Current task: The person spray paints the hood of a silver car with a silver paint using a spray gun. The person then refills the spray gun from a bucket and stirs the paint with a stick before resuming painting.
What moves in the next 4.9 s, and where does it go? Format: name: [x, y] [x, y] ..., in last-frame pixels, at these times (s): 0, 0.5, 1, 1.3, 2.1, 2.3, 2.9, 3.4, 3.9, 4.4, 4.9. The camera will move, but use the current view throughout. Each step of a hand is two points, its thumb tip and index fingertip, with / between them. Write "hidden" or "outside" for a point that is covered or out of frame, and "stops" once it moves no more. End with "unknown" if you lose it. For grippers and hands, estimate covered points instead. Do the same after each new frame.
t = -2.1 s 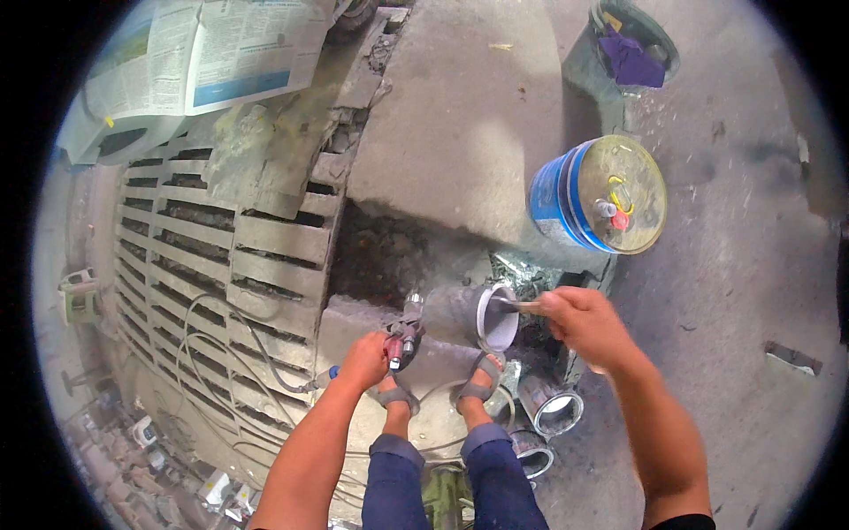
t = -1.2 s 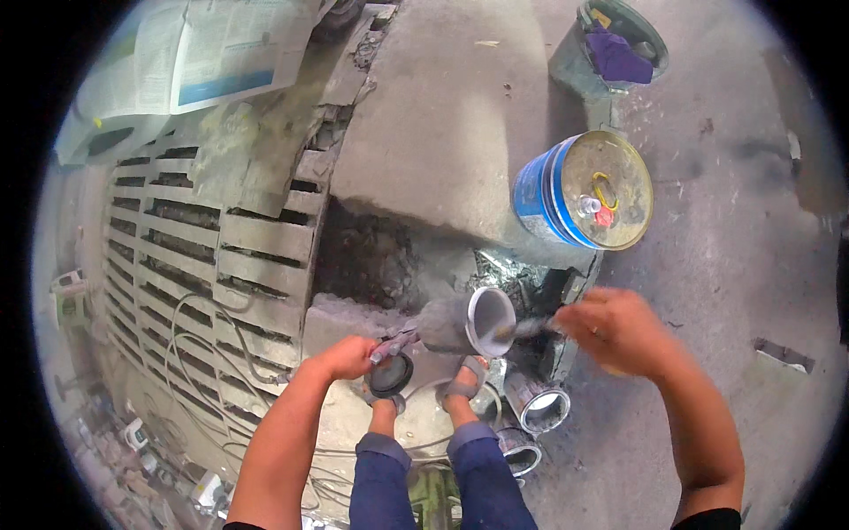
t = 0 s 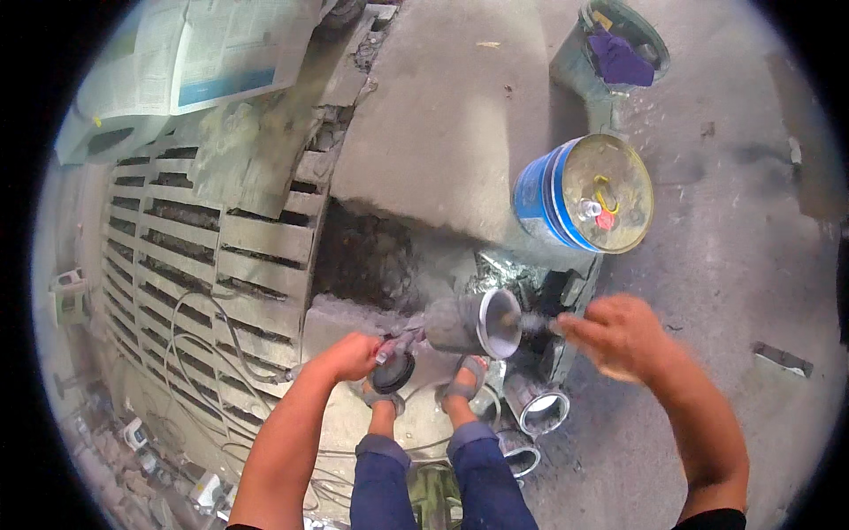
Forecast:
spray gun with grey cup: [438, 330] [438, 332] [434, 330] [430, 330] [429, 317] [428, 317] [426, 323] [426, 322] [415, 316] [415, 301] [414, 296]
round black cup lid: [393, 371] [398, 363] [399, 358] [400, 355] [393, 351] [390, 350] [395, 351] [393, 351] [390, 352] [388, 355] [400, 378]
wooden-handled paintbrush: [539, 322] [542, 331] [522, 364] [488, 356] [536, 315] [531, 310] [532, 306] [480, 342] [526, 309] [554, 275] [508, 305]
left hand: [381, 357]/[381, 355] [381, 351]/[378, 349] [382, 348]/[377, 348] [380, 351]/[376, 347] [376, 346]/[372, 342] [375, 346]/[371, 342] [374, 350]/[370, 347] [375, 349]/[372, 345] [376, 346]/[370, 345] [373, 343]/[367, 345] [392, 362]/[381, 368]
right hand: [577, 342]/[567, 326] [566, 353]/[565, 337] [543, 383]/[543, 366] [503, 365]/[499, 351] [571, 343]/[571, 325] [560, 333]/[557, 317] [567, 319]/[565, 306] [490, 343]/[494, 341] [562, 331]/[560, 317] [605, 300]/[593, 297] [529, 321]/[540, 311]

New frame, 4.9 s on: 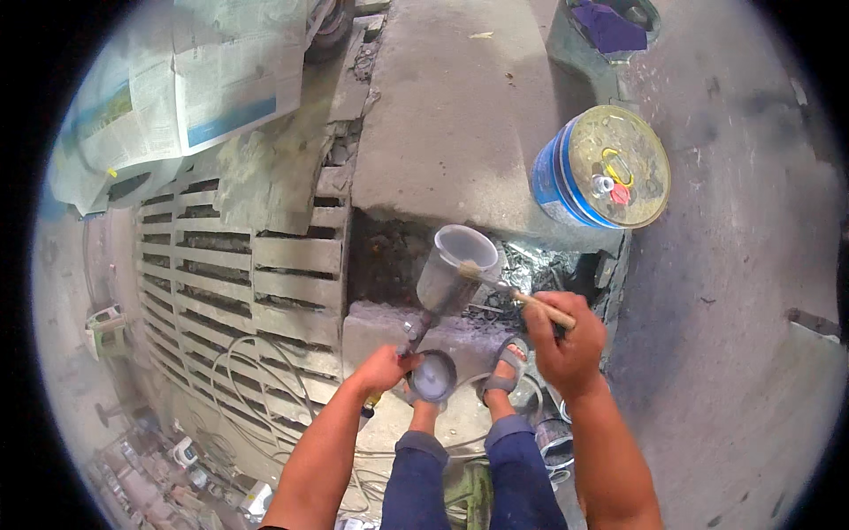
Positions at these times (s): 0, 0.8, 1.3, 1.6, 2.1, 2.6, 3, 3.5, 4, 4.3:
spray gun with grey cup: [438, 294] [431, 316] [444, 307] [467, 314] [478, 329] [483, 338] [472, 349] [458, 355] [445, 357] [436, 342]
round black cup lid: [431, 375] [421, 404] [424, 391] [427, 380] [429, 379] hidden hidden hidden [417, 373] [418, 378]
wooden-handled paintbrush: [515, 293] [549, 284] [595, 265] [548, 330] [542, 316] [546, 273] [574, 285] [572, 312] [593, 318] [583, 320]
left hand: [421, 360]/[413, 367] [408, 380]/[404, 385] [412, 375]/[411, 376] [420, 367]/[412, 366] [416, 368]/[413, 366] [415, 370]/[410, 363] [407, 369]/[404, 359] [402, 366]/[400, 357] [400, 367]/[393, 363] [400, 370]/[397, 365]
right hand: [537, 307]/[548, 296] [599, 279]/[592, 284] [636, 258]/[630, 263] [556, 336]/[572, 324] [536, 317]/[547, 307] [539, 268]/[562, 264] [589, 235]/[600, 247] [597, 256]/[598, 264] [637, 273]/[631, 283] [625, 280]/[618, 286]

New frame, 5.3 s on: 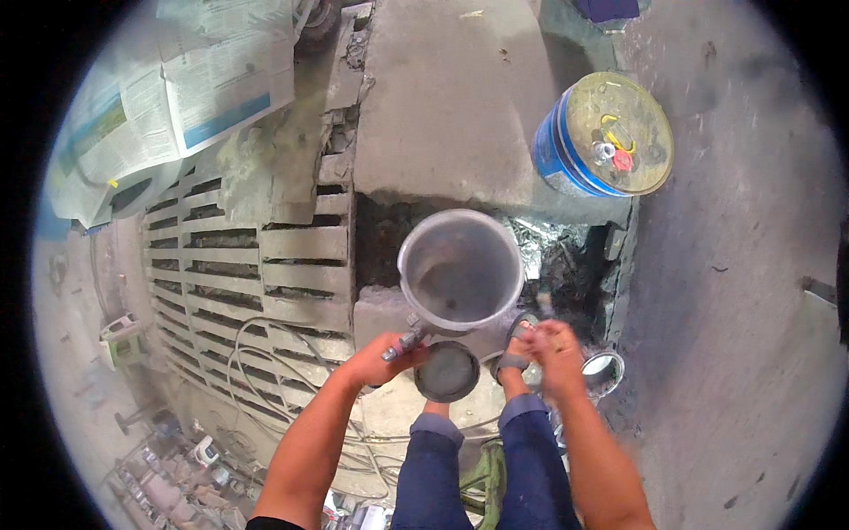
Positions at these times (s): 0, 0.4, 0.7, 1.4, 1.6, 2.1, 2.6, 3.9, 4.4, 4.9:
spray gun with grey cup: [444, 294] [405, 267] [405, 268] [417, 292] [412, 322] [422, 347] [419, 351] [440, 318] [442, 302] [463, 303]
round black cup lid: [446, 371] [453, 357] [494, 352] [511, 387] [525, 371] [534, 351] [519, 351] [503, 357] [501, 358] [515, 362]
wooden-handled paintbrush: [545, 311] [509, 324] [547, 332] [558, 387] [569, 376] [584, 355] [569, 355] [554, 363] [581, 386] [527, 411]
left hand: [423, 358]/[423, 356] [426, 337]/[420, 345] [419, 327]/[420, 318] [414, 342]/[407, 337] [414, 365]/[410, 360] [393, 396]/[388, 357] [380, 402]/[374, 367] [451, 375]/[444, 377] [469, 363]/[464, 365] [487, 368]/[480, 367]
right hand: [538, 334]/[537, 326] [483, 366]/[490, 348] [518, 361]/[525, 348] [526, 401]/[535, 393] [539, 387]/[547, 380] [548, 370]/[558, 360] [530, 368]/[540, 358] [519, 376]/[528, 367] [581, 413]/[581, 393] [531, 426]/[535, 416]

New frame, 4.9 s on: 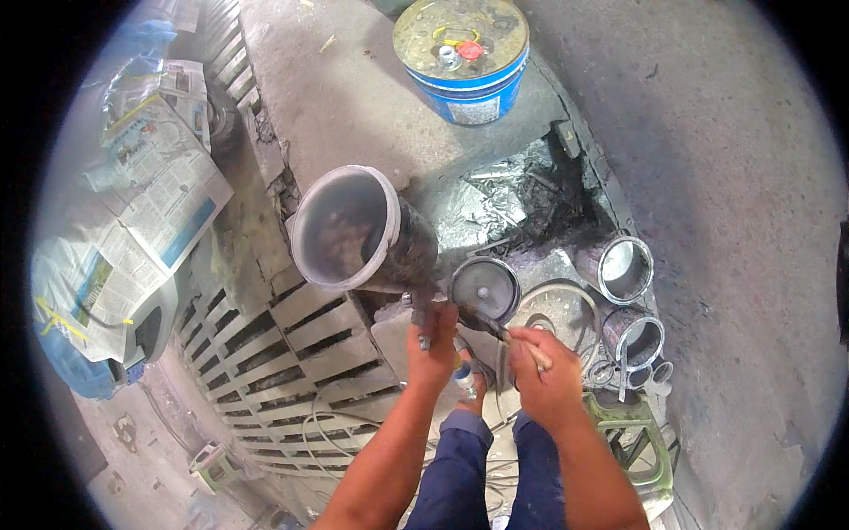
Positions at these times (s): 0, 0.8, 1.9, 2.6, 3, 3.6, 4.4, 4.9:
spray gun with grey cup: [391, 258] [400, 243] [411, 226] [423, 222] [425, 215] [432, 222] [434, 225] [427, 232]
round black cup lid: [483, 291] [490, 301] [496, 299] [498, 302] [499, 305] [503, 303] [503, 326] [496, 316]
wooden-handled paintbrush: [501, 333] [531, 318] [514, 301] [533, 322] [545, 308] [538, 321] [539, 330] [520, 346]
left hand: [452, 310]/[450, 314] [455, 304]/[453, 315] [462, 300]/[457, 309] [461, 300]/[460, 304] [463, 299]/[461, 308] [465, 300]/[460, 306] [468, 311]/[468, 322] [460, 311]/[456, 319]
right hand: [514, 348]/[517, 335] [541, 345]/[547, 329] [535, 302]/[541, 300] [547, 321]/[551, 317] [552, 315]/[556, 312] [550, 322]/[549, 320] [537, 342]/[539, 325] [520, 356]/[521, 339]

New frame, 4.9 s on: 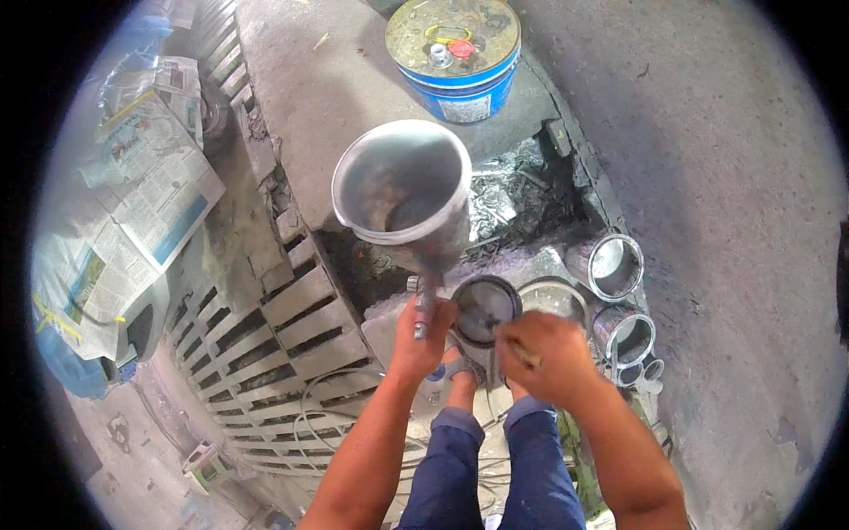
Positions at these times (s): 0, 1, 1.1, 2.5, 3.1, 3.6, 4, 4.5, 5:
spray gun with grey cup: [417, 228] [394, 243] [393, 243] [480, 264] [438, 221] [448, 214] [452, 217] [453, 281] [476, 352]
round black cup lid: [486, 311] [473, 302] [470, 301] [617, 374] [644, 352] [647, 363] [647, 366] [639, 371] [626, 363]
wooden-handled paintbrush: [509, 341] [510, 335] [517, 324] [638, 406] [663, 353] [673, 366] [673, 369] [669, 384] [662, 374]
left hand: [449, 306]/[446, 315] [438, 304]/[435, 312] [437, 302]/[433, 311] [494, 341]/[496, 331] [457, 298]/[453, 286] [458, 273]/[450, 273] [460, 276]/[449, 284] [461, 341]/[456, 340] [449, 400]/[449, 390]
right hand: [509, 350]/[510, 334] [525, 340]/[531, 335] [534, 338]/[540, 334] [628, 397]/[636, 395] [633, 369]/[643, 362] [638, 377]/[649, 373] [637, 381]/[647, 376] [639, 388]/[649, 388] [634, 393]/[646, 384]

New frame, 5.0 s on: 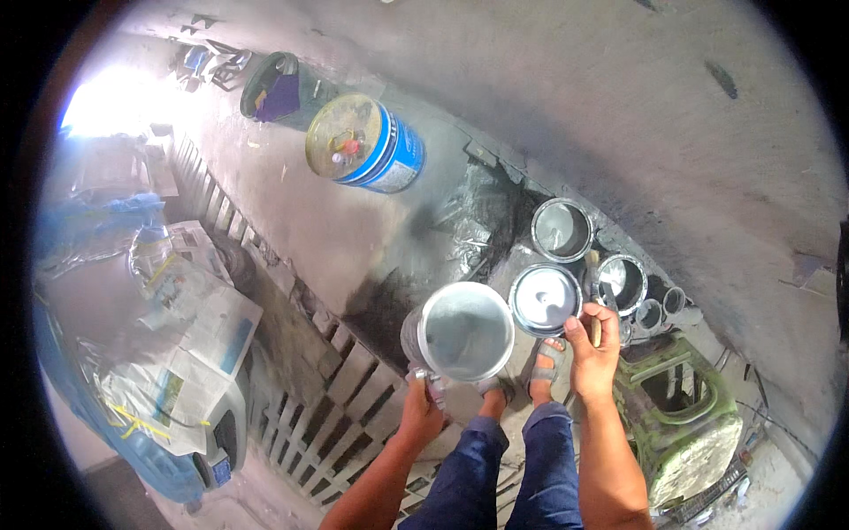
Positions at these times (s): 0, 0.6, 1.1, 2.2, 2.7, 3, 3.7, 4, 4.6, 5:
spray gun with grey cup: [444, 347] [441, 341] [444, 342] [481, 373] [454, 364] [466, 360] [496, 341] [459, 348] [421, 385] [410, 376]
round black cup lid: [545, 299] [541, 298] [541, 303] [652, 317] [644, 285] [638, 294] [520, 320] [486, 332] [422, 401] [410, 375]
wooden-handled paintbrush: [594, 291] [592, 289] [585, 294] [674, 320] [663, 266] [655, 274] [555, 287] [500, 294] [386, 296] [376, 261]
left hand: [438, 391]/[434, 382] [417, 414]/[395, 375] [420, 406]/[404, 368] [467, 404]/[470, 392] [464, 392]/[464, 393] [465, 392]/[462, 382] [471, 384]/[461, 350] [460, 390]/[449, 353] [435, 409]/[427, 368] [433, 413]/[400, 367]
right hand: [570, 322]/[583, 309] [564, 321]/[576, 308] [564, 322]/[575, 310] [669, 333]/[674, 328] [639, 302]/[645, 291] [636, 313]/[640, 301] [531, 390]/[519, 366] [492, 403]/[476, 375] [438, 447]/[393, 359] [406, 406]/[405, 316]

